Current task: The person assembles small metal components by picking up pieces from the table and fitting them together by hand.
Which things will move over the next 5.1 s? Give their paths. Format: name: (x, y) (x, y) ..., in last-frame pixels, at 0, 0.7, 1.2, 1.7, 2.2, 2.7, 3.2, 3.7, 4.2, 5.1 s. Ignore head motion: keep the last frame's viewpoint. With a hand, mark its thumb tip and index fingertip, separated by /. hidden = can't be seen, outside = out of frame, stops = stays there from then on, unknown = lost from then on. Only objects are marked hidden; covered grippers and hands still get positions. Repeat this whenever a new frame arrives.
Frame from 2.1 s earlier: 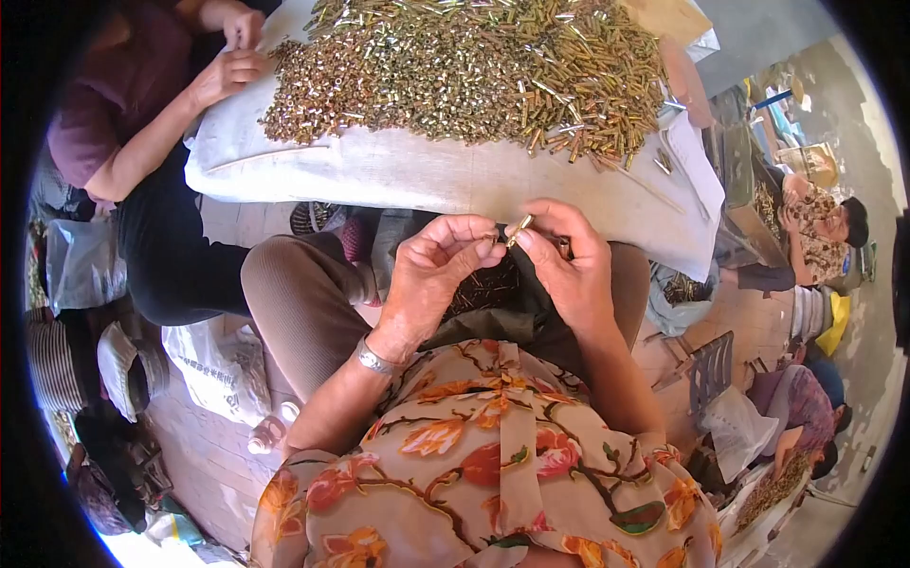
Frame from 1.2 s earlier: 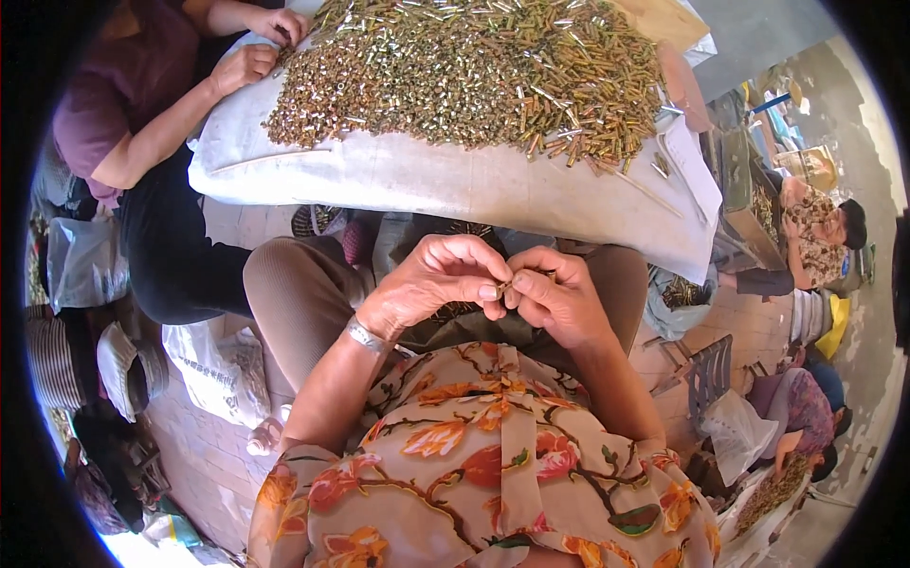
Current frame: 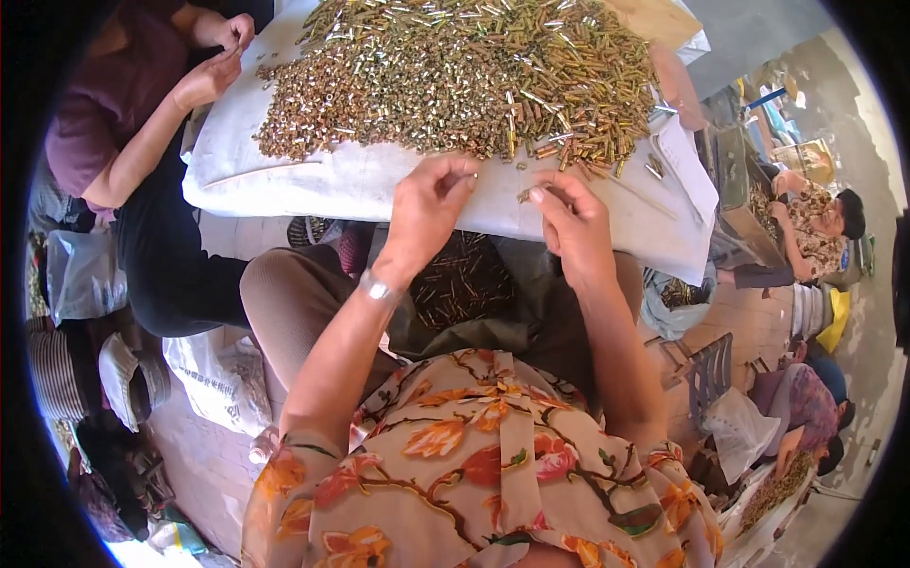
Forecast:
brass metal tube: (528, 195) (501, 248) (499, 283) hidden hidden hidden hidden hidden hidden hidden
small metal clip: (473, 176) (479, 246) (492, 284) hidden hidden hidden hidden hidden hidden hidden
brass metal tube: hidden hidden hidden hidden hidden (505, 229) (493, 250) (521, 279) (488, 282) (481, 267)
small metal clip: hidden hidden hidden hidden hidden (479, 223) (482, 247) (482, 265) (481, 283) (472, 268)
left hand: (468, 184)/(469, 168) (471, 255)/(459, 229) (479, 279)/(484, 260) (492, 208)/(498, 198) (501, 165)/(509, 154) (461, 223)/(471, 212) (470, 254)/(478, 241) (502, 296)/(506, 281) (472, 283)/(481, 276) (457, 262)/(467, 255)
right hand: (537, 196)/(535, 183) (509, 260)/(511, 239) (516, 275)/(504, 268) (547, 213)/(545, 234) (554, 159)/(545, 148) (516, 238)/(511, 223) (507, 261)/(500, 243) (538, 271)/(528, 262) (507, 278)/(493, 273) (496, 263)/(482, 268)

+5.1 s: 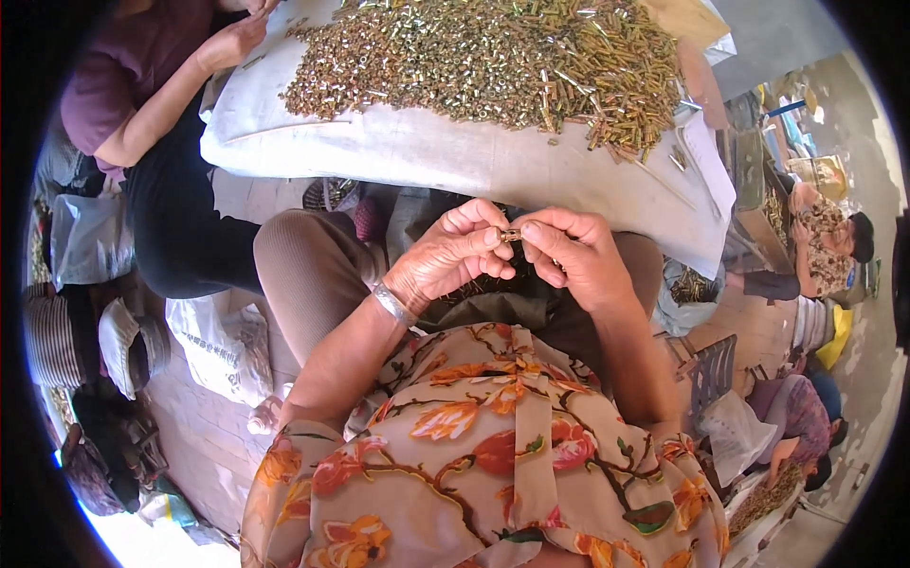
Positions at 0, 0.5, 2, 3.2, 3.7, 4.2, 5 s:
brass metal tube: hidden hidden (565, 169) (547, 222) (543, 222) (536, 251) (528, 231)
small metal clip: hidden hidden hidden (531, 219) (533, 221) (527, 252) (520, 230)
left hand: (488, 228)/(498, 222) (482, 222)/(498, 219) (513, 146)/(515, 136) (515, 219)/(528, 210) (519, 226)/(525, 214) (521, 251)/(526, 230) (504, 223)/(513, 222)
right hand: (529, 231)/(513, 236) (524, 223)/(508, 238) (572, 168)/(571, 159) (561, 230)/(564, 215) (553, 235)/(556, 219) (552, 250)/(540, 245) (549, 229)/(531, 228)

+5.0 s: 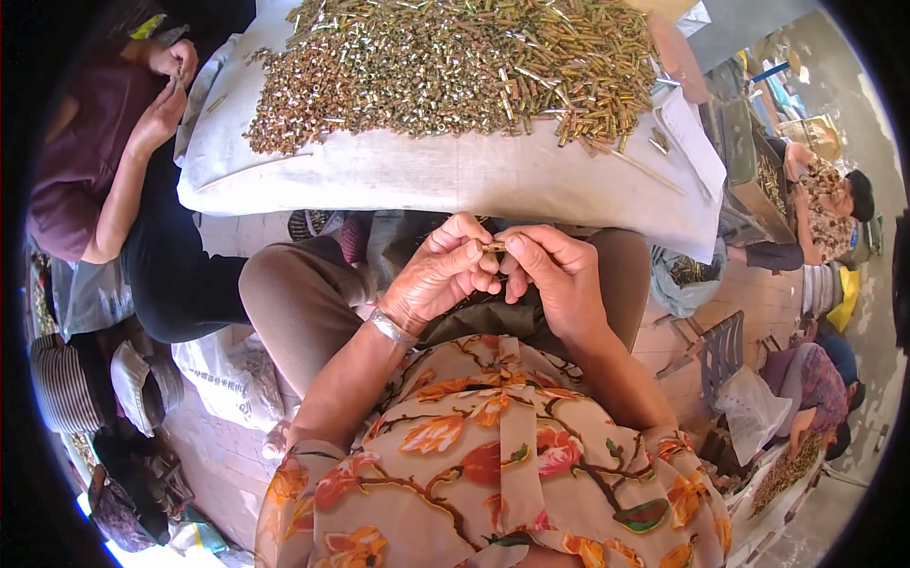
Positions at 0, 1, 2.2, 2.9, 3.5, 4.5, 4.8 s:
brass metal tube: (495, 247) (492, 223) (491, 227) (505, 173) (500, 174) (500, 180) (505, 179)
small metal clip: (486, 247) (483, 222) (483, 227) hidden hidden (494, 181) (499, 180)
left hand: (470, 242)/(480, 239) (463, 217)/(478, 216) (466, 219)/(477, 219) (494, 183)/(496, 170) (481, 190)/(478, 171) (492, 192)/(494, 179) (492, 189)/(496, 181)
right hand: (516, 243)/(499, 243) (510, 229)/(496, 220) (512, 224)/(493, 232) (511, 162)/(509, 177) (508, 165)/(508, 179) (515, 179)/(504, 177) (520, 180)/(506, 177)

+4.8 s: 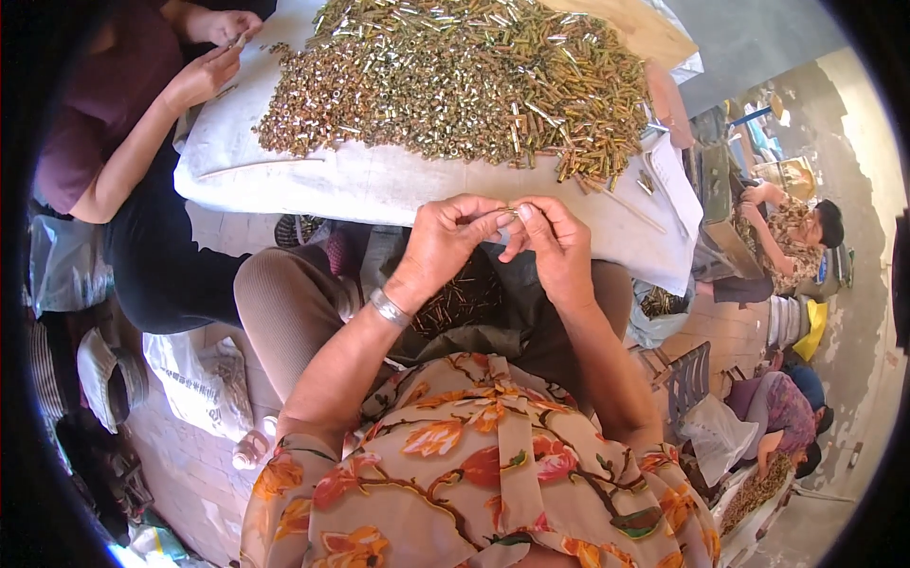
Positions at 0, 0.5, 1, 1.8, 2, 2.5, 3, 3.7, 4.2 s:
brass metal tube: (512, 209) (460, 250) (475, 250) (483, 245) (507, 228) (508, 226) (496, 210) (501, 250) hidden
small metal clip: (506, 209) (489, 228) (468, 251) (476, 245) (502, 227) (502, 226) (500, 235) (496, 249) hidden
left hand: (499, 217)/(501, 210) (419, 171)/(497, 177) (428, 174)/(511, 184) (428, 171)/(490, 187) (494, 233)/(503, 225) (492, 232)/(497, 226) (483, 221)/(482, 212) (487, 246)/(493, 252) (484, 211)/(475, 208)
right hand: (527, 211)/(513, 207) (467, 249)/(461, 248) (495, 243)/(474, 245) (504, 242)/(483, 242) (526, 226)/(510, 223) (521, 228)/(514, 223) (503, 207)/(495, 210) (524, 249)/(506, 243) (520, 248)/(516, 237)

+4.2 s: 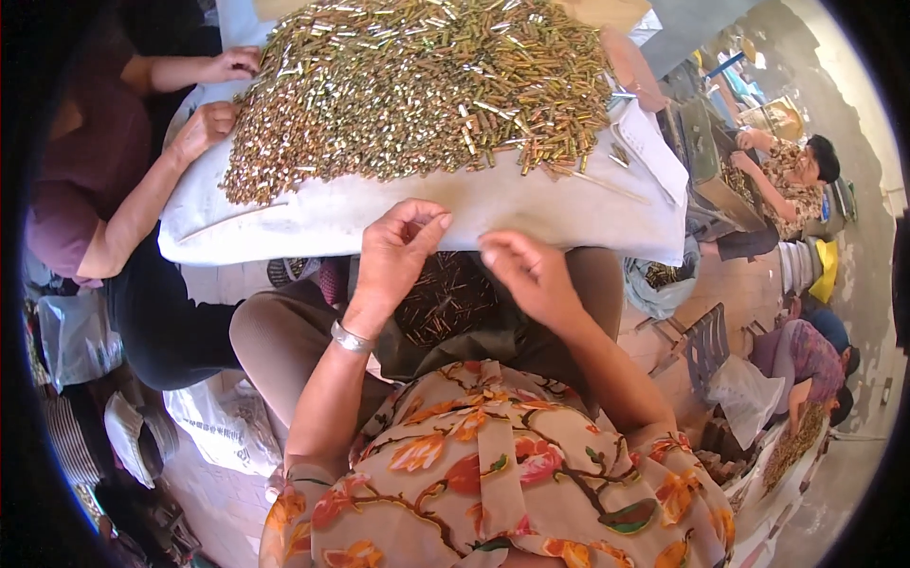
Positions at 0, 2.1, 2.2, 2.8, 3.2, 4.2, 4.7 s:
brass metal tube: hidden (492, 267) (492, 272) (473, 290) (478, 312) (451, 290) (450, 287)
small metal clip: hidden (458, 274) (457, 276) (458, 292) (469, 315) (441, 292) (441, 288)
left hand: (448, 223)/(440, 220) (447, 282)/(451, 266) (447, 285)/(450, 270) (450, 303)/(444, 283) (461, 325)/(463, 298) (425, 292)/(439, 285) (422, 285)/(439, 277)
right hand: (491, 253)/(487, 241) (497, 278)/(495, 254) (497, 281)/(496, 259) (493, 300)/(489, 280) (496, 308)/(480, 300) (468, 289)/(454, 287) (469, 281)/(453, 280)

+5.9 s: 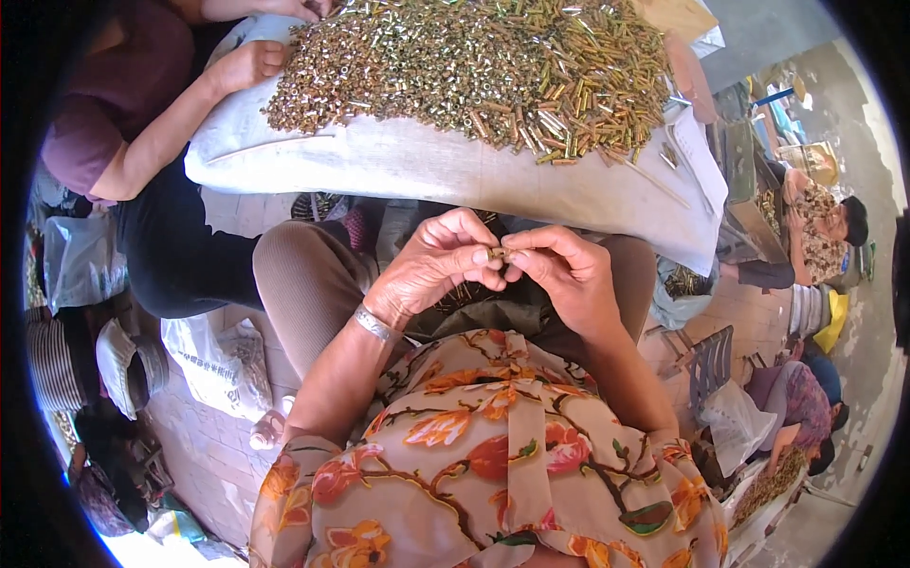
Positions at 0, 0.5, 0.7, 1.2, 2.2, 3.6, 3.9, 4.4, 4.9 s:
brass metal tube: hidden hidden hidden (518, 164) (523, 230) hidden hidden hidden hidden
small metal clip: hidden hidden hidden hidden hidden hidden hidden (509, 211) (513, 230)
left hand: (482, 246)/(488, 241) (470, 159)/(464, 152) (468, 142)/(471, 137) (475, 171)/(480, 165) (491, 233)/(498, 218) (506, 160)/(516, 148) (512, 156)/(525, 145) (496, 212)/(505, 202) (502, 239)/(506, 220)
right hand: (522, 253)/(513, 240) (526, 169)/(514, 174) (485, 123)/(491, 118) (523, 158)/(516, 153) (535, 238)/(527, 224) (556, 170)/(554, 173) (550, 168)/(546, 155) (541, 227)/(535, 213) (536, 243)/(531, 228)

